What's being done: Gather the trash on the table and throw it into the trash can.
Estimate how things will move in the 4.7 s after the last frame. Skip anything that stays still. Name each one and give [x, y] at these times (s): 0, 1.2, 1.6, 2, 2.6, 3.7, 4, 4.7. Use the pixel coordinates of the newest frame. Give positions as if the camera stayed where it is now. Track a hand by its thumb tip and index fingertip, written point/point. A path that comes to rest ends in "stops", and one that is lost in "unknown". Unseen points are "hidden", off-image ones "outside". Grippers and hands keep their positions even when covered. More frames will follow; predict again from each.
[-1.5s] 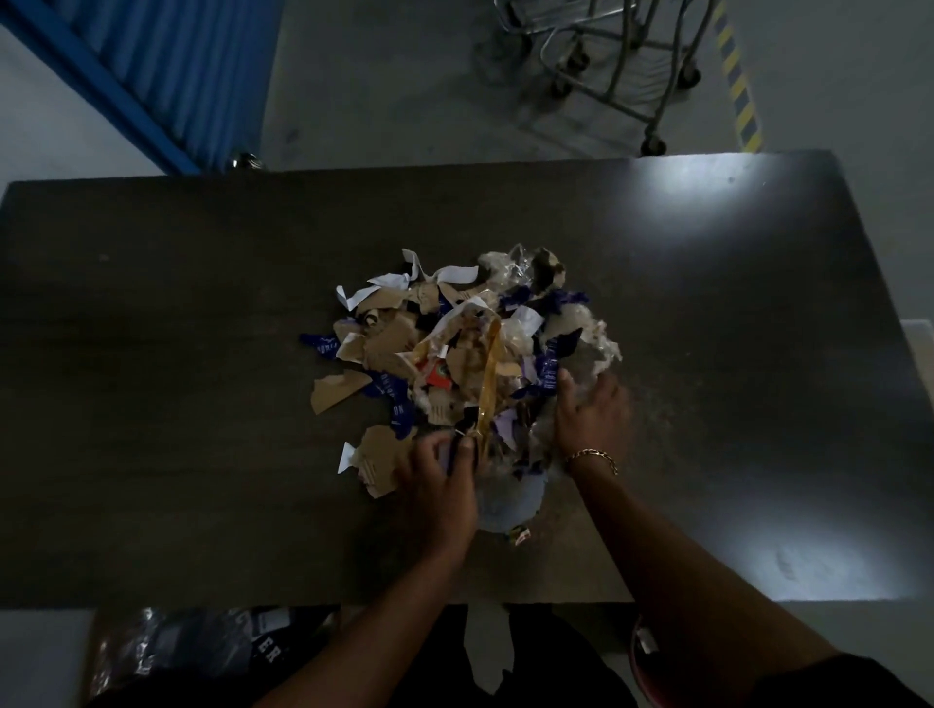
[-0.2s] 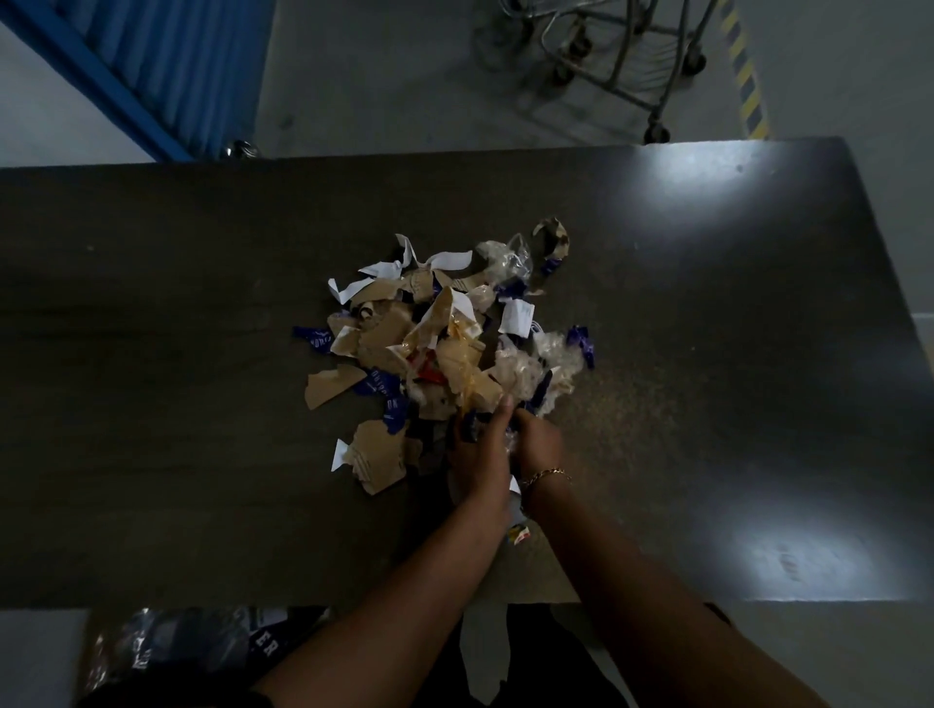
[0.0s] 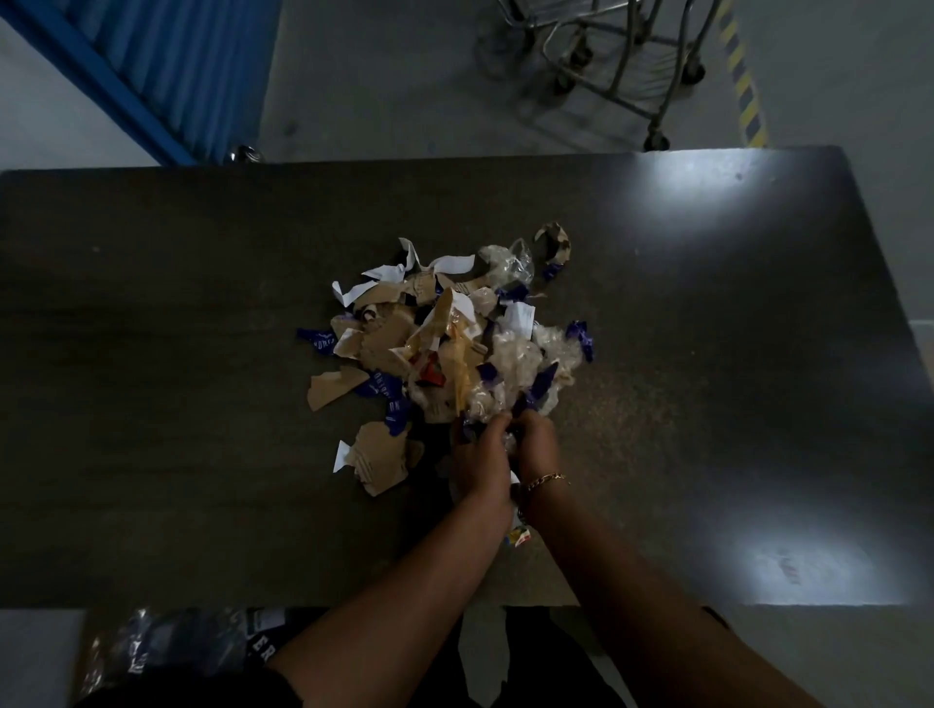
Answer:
bunch of crumpled clear plastic and tape: [514, 382] [504, 414] [513, 403] [516, 402] [530, 403] [546, 402] [555, 408] [746, 539]
left hand: [509, 405]/[485, 418] [513, 406]/[502, 402] [515, 397]/[525, 392] [516, 401]/[536, 405] [470, 330]/[466, 331] [534, 365]/[519, 373] [544, 398]/[543, 393] [770, 555]/[762, 543]
right hand: [517, 419]/[499, 427] [536, 379]/[535, 384] [518, 389]/[514, 395] [517, 401]/[514, 405] [541, 398]/[540, 394] [556, 381]/[539, 391] [551, 408]/[553, 405] [777, 574]/[785, 574]

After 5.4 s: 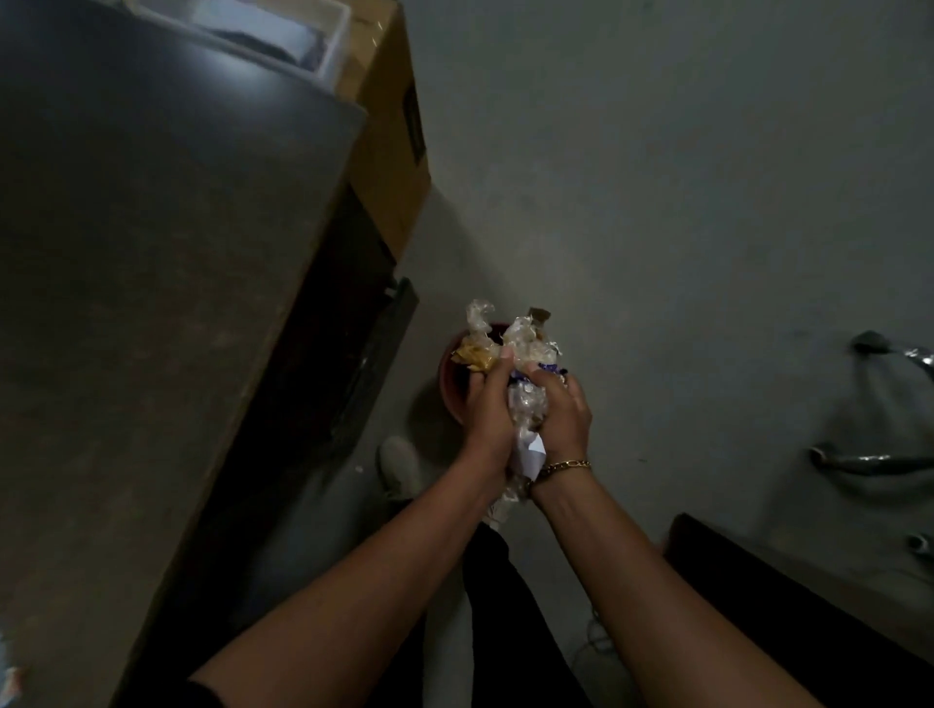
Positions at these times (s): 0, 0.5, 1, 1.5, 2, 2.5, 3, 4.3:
bunch of crumpled clear plastic and tape: [520, 368] [498, 362] [485, 370] [487, 374] [486, 374] [486, 374] [486, 374] hidden
left hand: [520, 349]/[514, 351] [508, 364]/[488, 363] [493, 375]/[478, 369] [496, 371]/[484, 374] [503, 358]/[508, 365] [131, 588]/[147, 544] outside outside
right hand: [520, 373]/[524, 364] [514, 353]/[518, 366] [515, 353]/[511, 372] [509, 368]/[505, 374] [518, 361]/[502, 366] [281, 411]/[294, 397] outside outside

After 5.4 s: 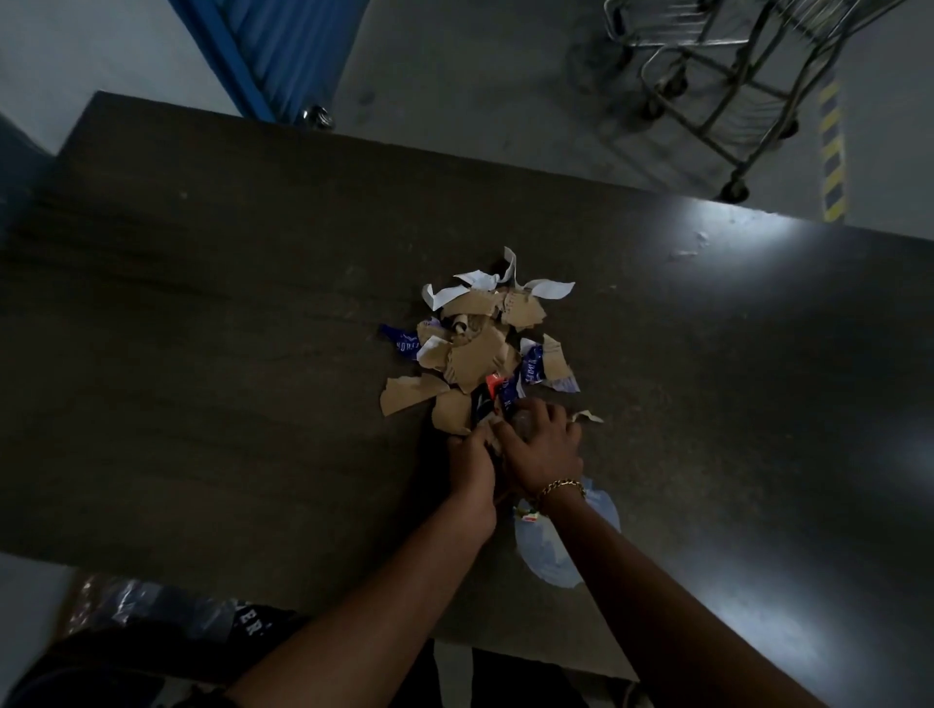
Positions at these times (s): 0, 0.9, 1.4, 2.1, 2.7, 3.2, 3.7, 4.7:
bunch of cardboard scraps and blue wrappers: [489, 387] [493, 379] [496, 356] [501, 347] [503, 351] [529, 355] [547, 369] [532, 369]
bunch of white paper scraps with a cardboard piece: [493, 282] [493, 282] [493, 282] [493, 282] [493, 282] [493, 282] [501, 269] [522, 317]
left hand: [484, 420]/[476, 426] [463, 393]/[421, 350] [455, 335]/[417, 334] [483, 336]/[465, 341] unknown
right hand: [492, 414]/[513, 403] [565, 418]/[565, 413] [551, 344]/[571, 336] [503, 349]/[496, 354] [481, 347]/[506, 335] [530, 354]/[539, 339] [556, 368]/[561, 356] [523, 342]/[524, 341]

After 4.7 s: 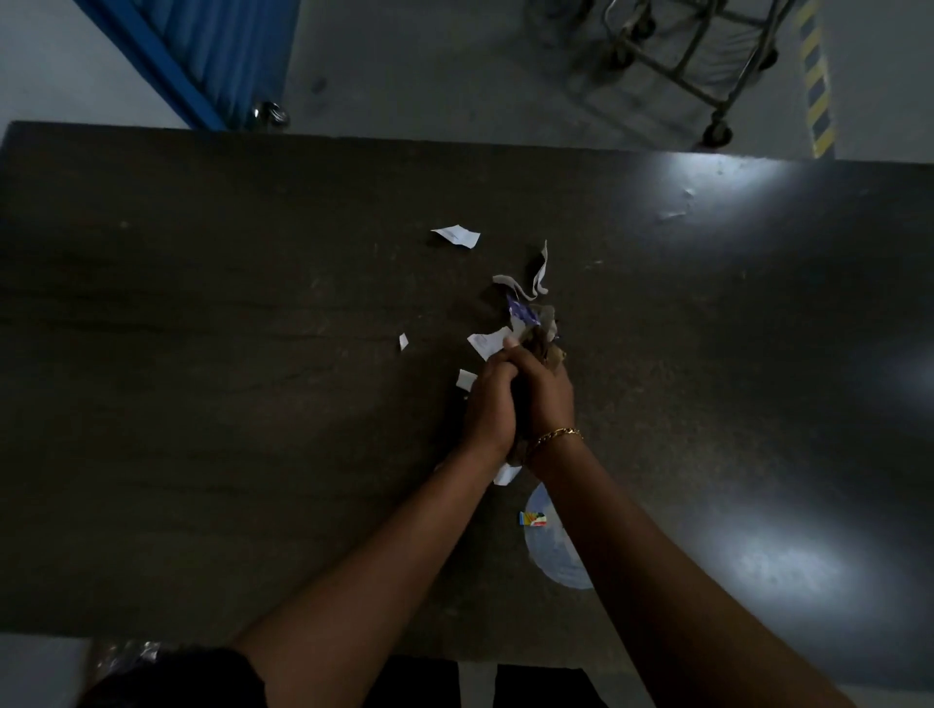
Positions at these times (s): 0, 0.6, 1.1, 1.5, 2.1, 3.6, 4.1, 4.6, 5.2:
bunch of cardboard scraps and blue wrappers: [522, 365] [531, 382] [549, 406] [547, 416] [542, 433] [735, 494] outside outside outside
bunch of white paper scraps with a cardboard piece: [504, 314] [494, 339] stops
left hand: [516, 357]/[533, 352] [494, 358]/[499, 344] [476, 429]/[441, 392] [484, 494]/[460, 411] [480, 433]/[481, 393] [744, 497]/[711, 461] [897, 654]/[854, 606] outside outside
right hand: [508, 342]/[510, 338] [524, 388]/[532, 365] [559, 410]/[563, 385] [550, 416]/[558, 395] [542, 432]/[549, 409] [734, 459]/[673, 444] [859, 596]/[807, 570] outside outside

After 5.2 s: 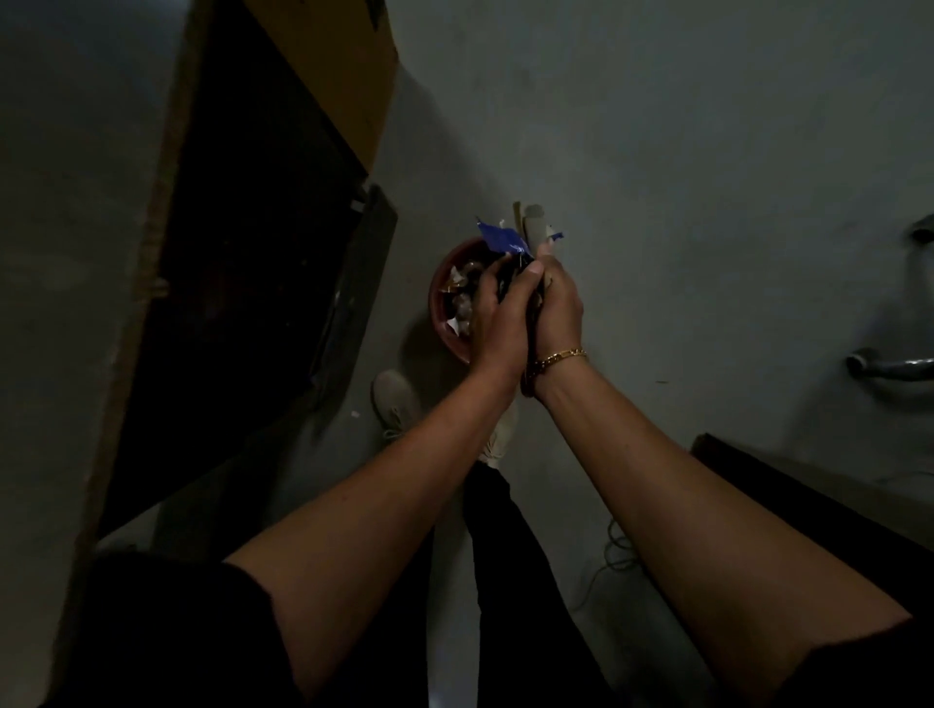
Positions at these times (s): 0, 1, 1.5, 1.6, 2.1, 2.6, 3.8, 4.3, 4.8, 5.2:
bunch of cardboard scraps and blue wrappers: [520, 251] [501, 300] [500, 300] [499, 309] stops
left hand: [536, 270]/[530, 261] [507, 293]/[479, 269] [501, 270]/[487, 267] [506, 268]/[494, 265] [510, 277]/[515, 286] [502, 286]/[479, 264] outside outside outside outside
right hand: [532, 247]/[505, 262] [542, 271]/[524, 275] [484, 300]/[493, 276] [494, 290]/[503, 269] [502, 274]/[495, 274] [509, 286]/[525, 269] outside outside outside outside

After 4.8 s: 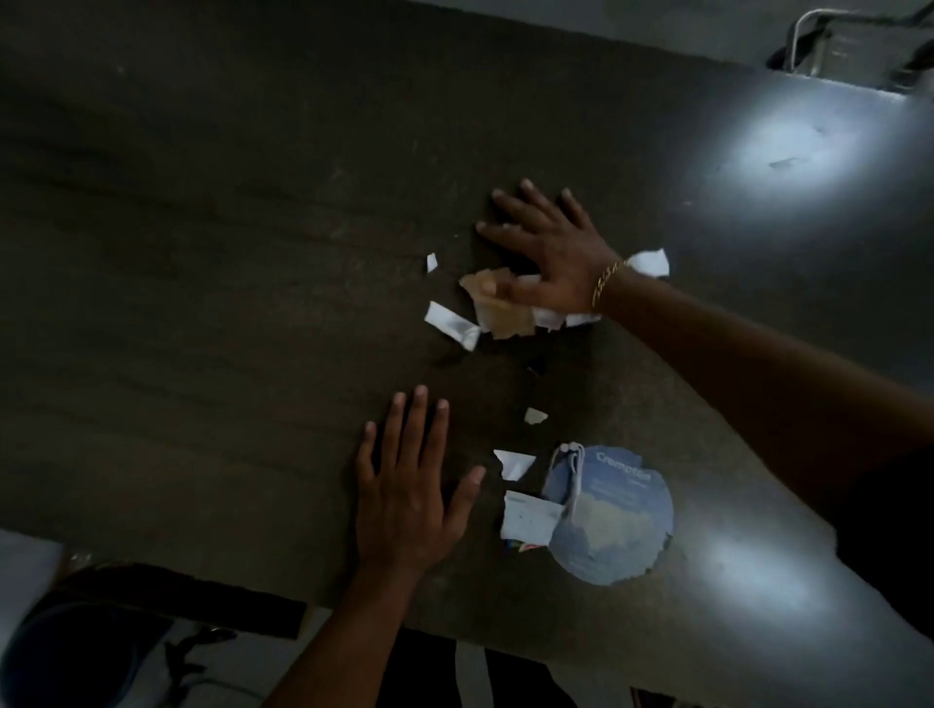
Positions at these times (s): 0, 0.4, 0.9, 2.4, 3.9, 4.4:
bunch of white paper scraps with a cardboard piece: [514, 299] [523, 419] [532, 414] [501, 406] [588, 482] [589, 487]
round light blue paper label: [609, 514] [609, 514] [609, 514] [609, 514] [606, 537] [607, 521]
left hand: [473, 460]/[434, 402] [477, 463]/[437, 405] [489, 304]/[457, 258] [467, 418]/[449, 366] [566, 501]/[563, 462] [561, 477]/[546, 481]
right hand: [490, 284]/[482, 226] [536, 440]/[522, 358] [633, 427]/[662, 376] [476, 404]/[493, 374] [586, 508]/[611, 450] [592, 502]/[606, 460]

